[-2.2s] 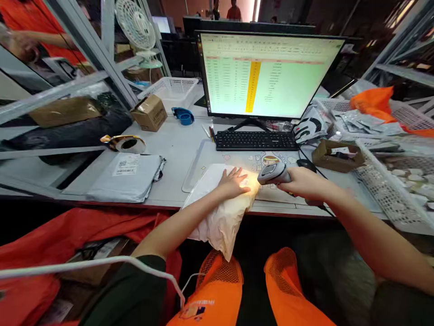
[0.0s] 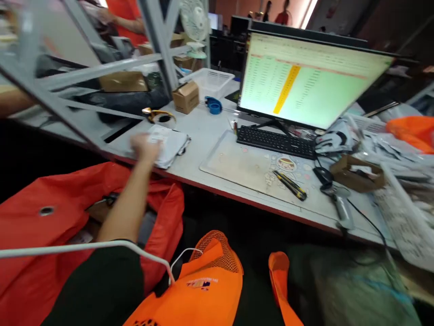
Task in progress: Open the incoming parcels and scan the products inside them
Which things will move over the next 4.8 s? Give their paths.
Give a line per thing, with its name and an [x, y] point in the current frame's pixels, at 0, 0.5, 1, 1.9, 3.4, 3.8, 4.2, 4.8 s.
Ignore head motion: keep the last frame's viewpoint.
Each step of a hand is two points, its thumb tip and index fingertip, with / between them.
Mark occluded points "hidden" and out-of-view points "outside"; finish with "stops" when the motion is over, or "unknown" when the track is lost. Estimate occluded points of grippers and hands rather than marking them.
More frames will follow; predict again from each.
grey barcode scanner: [341, 205] [341, 205] [343, 205] [346, 206] [351, 212] stops
white poly mailer with red print: [165, 145] [172, 154] [180, 163] [215, 158] [261, 178] [261, 172] stops
black and yellow utility knife: [290, 185] [290, 185] [290, 185] [290, 185] [322, 186] [270, 202] [261, 198] [265, 194]

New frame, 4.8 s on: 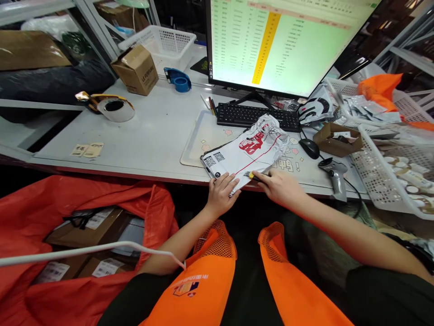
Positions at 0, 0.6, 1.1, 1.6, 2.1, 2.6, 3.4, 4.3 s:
white poly mailer with red print: [247, 154] [256, 159] [262, 155] [258, 169] [237, 175] [221, 150] [237, 147] [243, 169]
black and yellow utility knife: [258, 178] [297, 156] [298, 159] [299, 163] stops
flat tan product box: hidden hidden hidden hidden [231, 198] [214, 178] [231, 169] [255, 146]
left hand: [239, 190]/[239, 181] [246, 187]/[247, 179] [245, 181]/[240, 180] [253, 205]/[243, 202] [205, 209]/[187, 216] [205, 187]/[201, 184] [210, 175]/[212, 170] [208, 166]/[218, 156]
right hand: [259, 182]/[253, 171] [294, 157]/[296, 146] [244, 184]/[242, 179] [258, 196]/[258, 196] unknown

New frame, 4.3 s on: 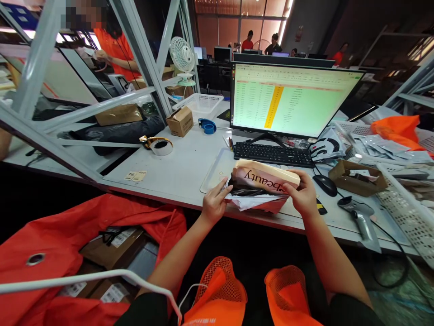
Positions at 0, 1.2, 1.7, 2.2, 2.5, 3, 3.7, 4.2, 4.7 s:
grey barcode scanner: [363, 222] hidden hidden [358, 209] [360, 211] [290, 207] [338, 191] [355, 214] [355, 214]
white poly mailer with red print: [254, 199] [254, 180] [218, 182] [211, 147] [220, 150] [226, 148] [205, 151] [207, 150] [251, 162]
flat tan product box: [264, 179] [245, 226] [216, 234] [228, 183] [236, 179] [239, 181] [220, 184] [220, 184] [263, 210]
left hand: [223, 195]/[232, 186] [227, 222]/[226, 209] [190, 241]/[189, 216] [213, 193]/[206, 187] [226, 186]/[217, 182] [227, 190]/[219, 186] [209, 193]/[202, 191] [208, 189]/[201, 187] [243, 201]/[236, 200]
right hand: [280, 185]/[286, 173] [263, 186]/[269, 178] [251, 183]/[249, 171] [348, 209]/[364, 213] [350, 217]/[359, 214] [285, 224]/[289, 223] [325, 188]/[328, 188] [279, 161]/[282, 161] [283, 215]/[285, 203]

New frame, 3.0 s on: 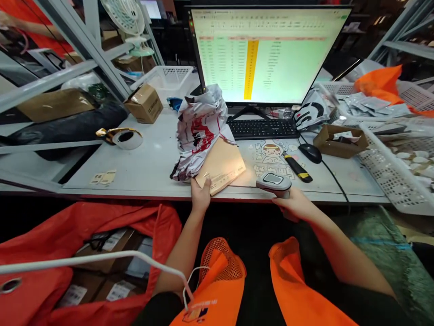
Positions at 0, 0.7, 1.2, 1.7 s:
grey barcode scanner: [275, 185] [322, 160] [338, 179] [338, 179]
white poly mailer with red print: [200, 131] [177, 138] [180, 136] [231, 144]
flat tan product box: [222, 166] [203, 172] [202, 172] [248, 192]
left hand: [210, 178]/[201, 175] [191, 184]/[183, 183] [188, 180]/[181, 179] [227, 187]/[221, 186]
right hand: [272, 202]/[276, 200] [309, 158]/[313, 157] [263, 138]/[266, 137] [268, 194]/[270, 181]

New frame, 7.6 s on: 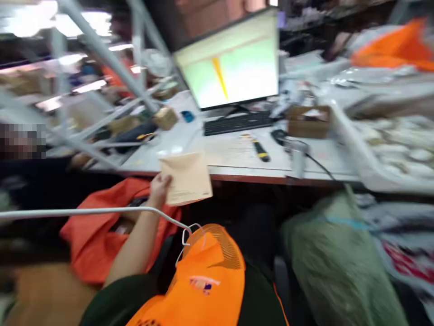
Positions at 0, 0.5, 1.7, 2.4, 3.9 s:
flat tan product box: [186, 178] [178, 197] [193, 167] [258, 197] hidden
left hand: [165, 170]/[168, 172] [150, 194]/[160, 189] [178, 182]/[193, 181] [227, 201]/[242, 195] unknown

